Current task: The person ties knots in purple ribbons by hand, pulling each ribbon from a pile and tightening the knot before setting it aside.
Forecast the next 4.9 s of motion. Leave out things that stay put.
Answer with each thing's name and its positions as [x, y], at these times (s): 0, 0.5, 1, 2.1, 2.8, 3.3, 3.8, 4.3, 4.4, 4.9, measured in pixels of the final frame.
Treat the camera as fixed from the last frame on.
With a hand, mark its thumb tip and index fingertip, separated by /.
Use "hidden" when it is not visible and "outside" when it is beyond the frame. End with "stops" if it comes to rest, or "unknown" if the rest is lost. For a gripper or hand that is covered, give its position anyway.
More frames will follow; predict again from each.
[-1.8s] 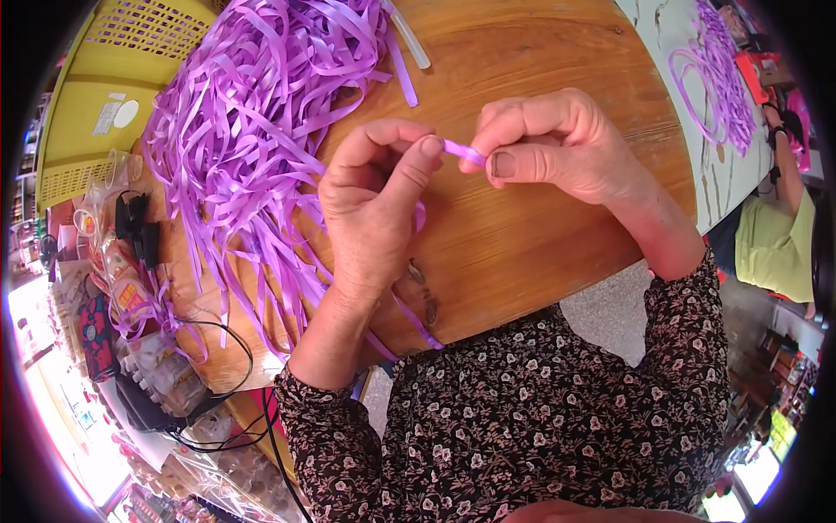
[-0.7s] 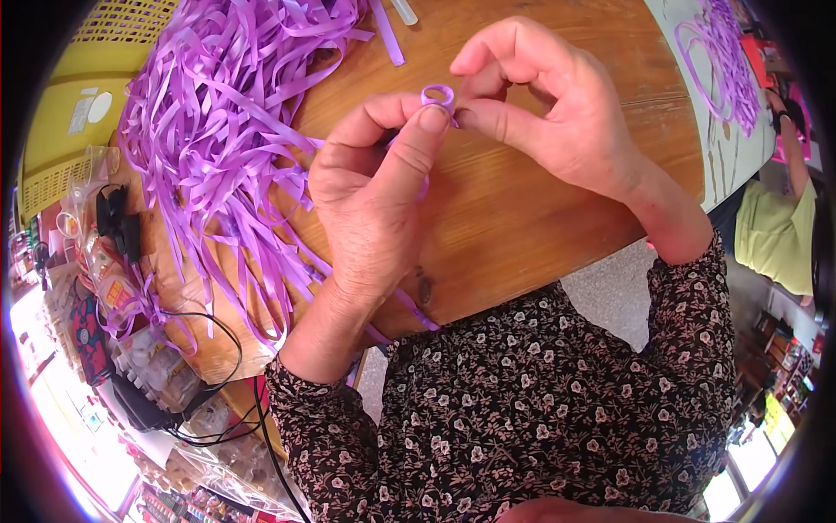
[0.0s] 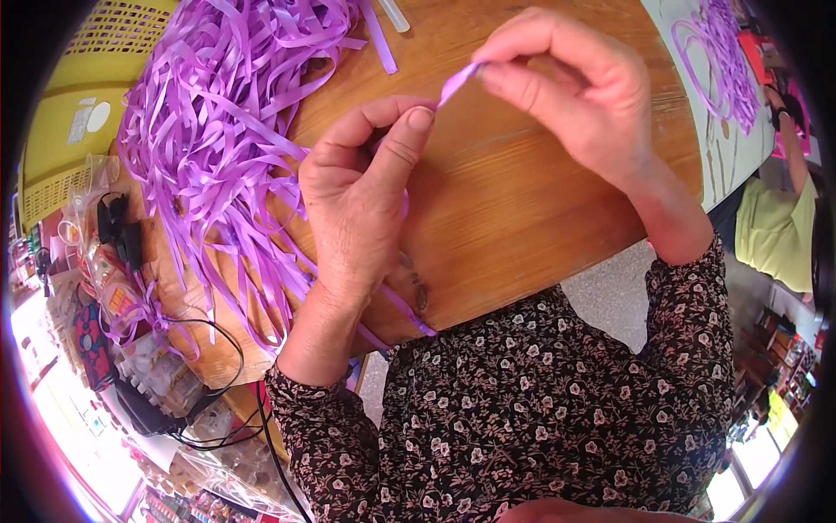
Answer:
purple ribbon: [451, 89] [441, 84] [425, 113] [437, 90] [425, 109] [440, 130] [464, 159] [442, 138] [446, 134] [450, 127]
left hand: [421, 117]/[423, 103] [396, 111]/[395, 104] [404, 116]/[402, 111] [431, 126]/[428, 100] [432, 131]/[435, 116] [435, 141]/[439, 125] [466, 156]/[468, 144] [447, 139]/[441, 130] stops
right hand: [492, 84]/[481, 65] [502, 65]/[489, 52] [467, 104]/[434, 84] [469, 113]/[426, 75] [460, 131]/[437, 101] [475, 145]/[440, 116] [500, 155]/[456, 126] [471, 154]/[468, 131] [468, 138]/[472, 127] [461, 113]/[465, 111]

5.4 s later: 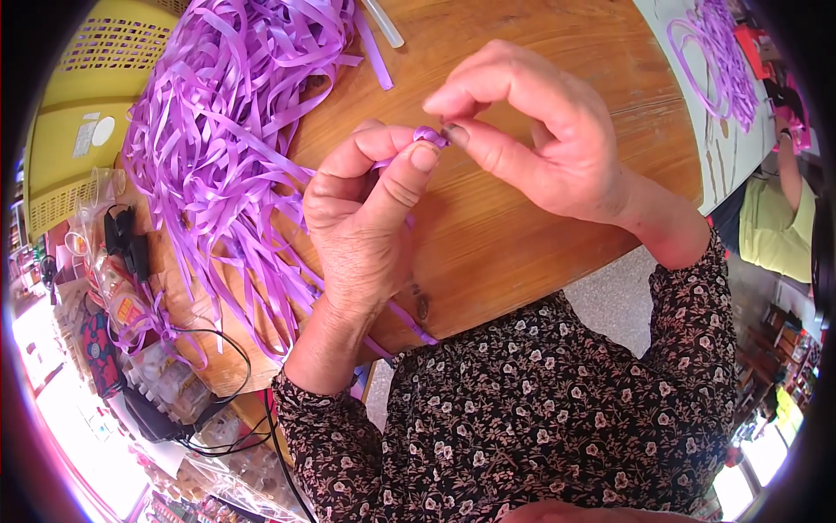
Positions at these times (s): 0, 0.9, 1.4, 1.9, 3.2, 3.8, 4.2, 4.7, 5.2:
purple ribbon: [428, 136] [432, 138] [430, 138] [432, 129] [426, 131] [434, 136] [432, 139] [420, 133] [422, 202]
left hand: [428, 160]/[417, 137] [421, 152]/[430, 135] [411, 149]/[420, 136] [422, 149]/[425, 136] [408, 149]/[416, 140] [417, 157]/[421, 147] [412, 154]/[415, 145] [392, 151]/[389, 138] [431, 144]/[409, 92]
right hand: [461, 126]/[444, 114] [465, 147]/[453, 140] [458, 150]/[443, 124] [464, 144]/[457, 129] [468, 122]/[466, 109] [462, 140]/[437, 98] [469, 136]/[467, 124] [496, 117]/[496, 90] [474, 127]/[458, 108]

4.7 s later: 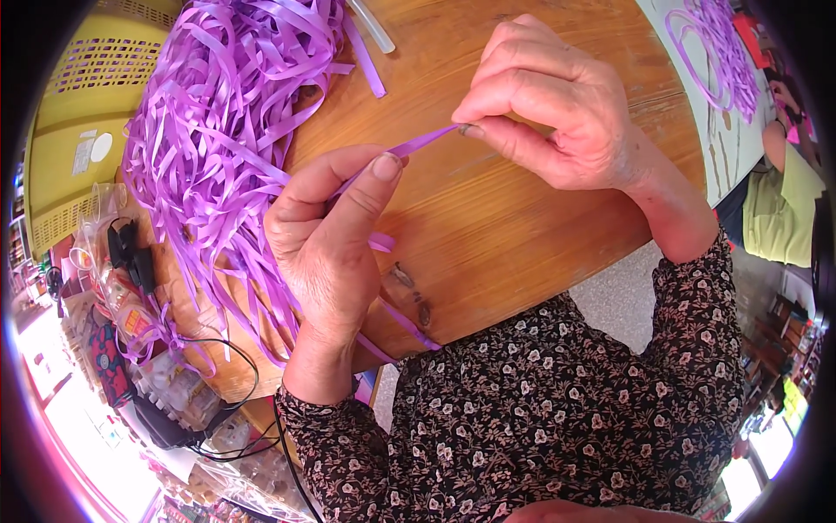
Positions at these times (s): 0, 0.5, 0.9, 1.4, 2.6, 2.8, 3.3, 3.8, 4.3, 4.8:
purple ribbon: [415, 144] [420, 213] [421, 237] [418, 246] [440, 151] [446, 162] [471, 77] [493, 130] [440, 140] [442, 151]
left hand: [388, 163]/[384, 149] [427, 153]/[403, 100] [416, 153]/[422, 129] [435, 156]/[434, 131] [429, 155]/[435, 143] [428, 161]/[429, 161] [407, 156]/[415, 147] [406, 159]/[419, 169] [429, 156]/[448, 142] [405, 151]/[410, 135]
right hand: [492, 126]/[491, 98] [471, 134]/[454, 117] [469, 132]/[444, 106] [474, 141]/[466, 124] [493, 151]/[488, 121] [489, 161]/[487, 138] outside outside [468, 142]/[440, 114] [463, 170]/[425, 128]

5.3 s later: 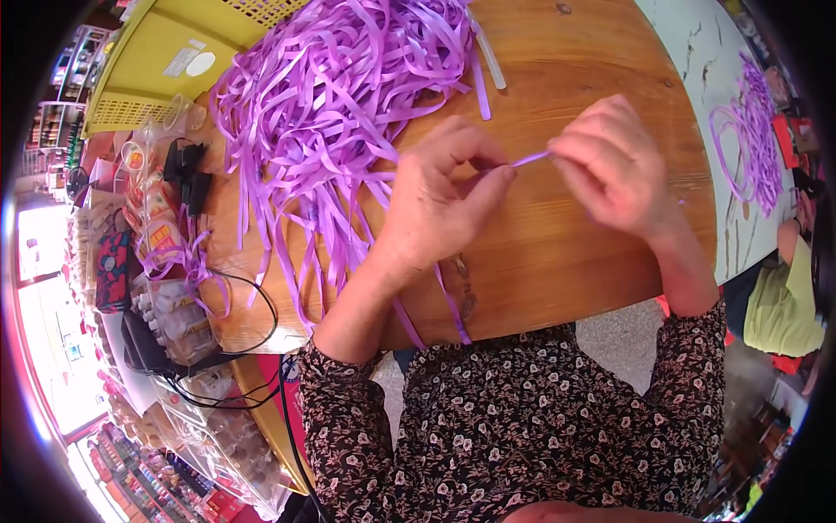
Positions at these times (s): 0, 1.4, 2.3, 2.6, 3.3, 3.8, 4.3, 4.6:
purple ribbon: [530, 160] [553, 203] [511, 252] [511, 260] [517, 258] [516, 278] [524, 287] [535, 291]
left hand: [502, 173]/[497, 166] [293, 166]/[319, 150] [441, 179]/[439, 154] [464, 191]/[449, 146] [485, 212]/[476, 195] [461, 217]/[456, 195] [469, 207]/[465, 174] [435, 191]/[445, 136]
right hand: [570, 149]/[567, 141] [741, 115]/[739, 93] [512, 181]/[499, 160] [510, 178]/[480, 139] [498, 204]/[484, 184] [496, 219]/[485, 217] [498, 197]/[488, 194] [496, 177]/[483, 170]

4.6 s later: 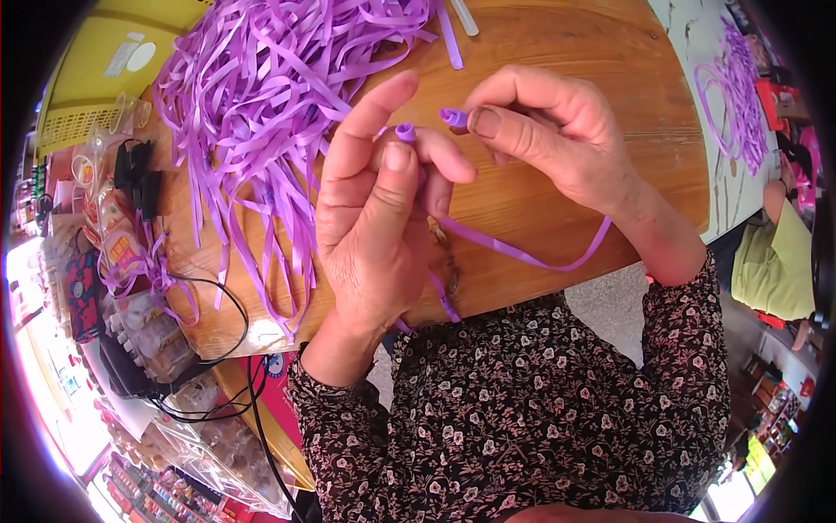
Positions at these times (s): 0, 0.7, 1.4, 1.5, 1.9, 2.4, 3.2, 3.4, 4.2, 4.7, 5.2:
purple ribbon: [538, 263] [532, 260] [524, 255] [523, 253] [522, 244] [512, 230] [523, 241] [529, 262] [531, 277] [534, 267] [528, 263]
left hand: [405, 149]/[413, 82] [442, 161]/[435, 136] [450, 166]/[445, 144] [451, 166]/[447, 146] [463, 174]/[461, 153] [452, 209]/[474, 171] [452, 175]/[458, 154] [450, 164]/[443, 147] [452, 153]/[450, 132] [452, 163]/[454, 142] [476, 173]/[474, 158]
right hand: [480, 127]/[462, 120] [493, 139]/[479, 112] [501, 143]/[485, 121] [502, 145]/[486, 125] [521, 165]/[504, 136] [528, 180]/[515, 159] [497, 184]/[493, 170] [484, 176]/[467, 126] [486, 152]/[475, 123] [499, 151]/[482, 119] [506, 168]/[495, 139]

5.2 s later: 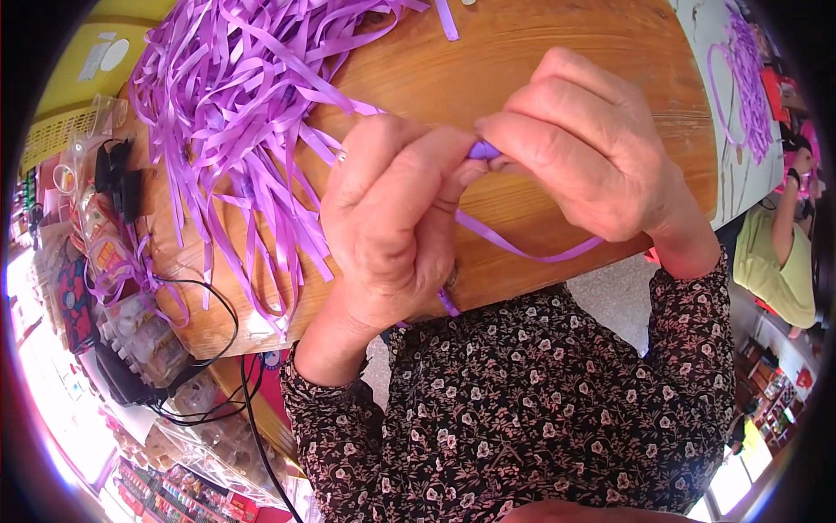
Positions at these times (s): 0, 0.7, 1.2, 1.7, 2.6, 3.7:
purple ribbon: [536, 258] [561, 258] [562, 276] [620, 161] [756, 101] hidden
left hand: [477, 157]/[475, 140] [473, 237]/[490, 182] [465, 149]/[456, 99] [438, 154]/[427, 106] [473, 146]/[467, 142] [481, 143]/[464, 106]
right hand: [511, 151]/[501, 119] [515, 189]/[527, 226] [513, 100]/[511, 126] [772, 90]/[759, 84] [572, 6]/outside unknown

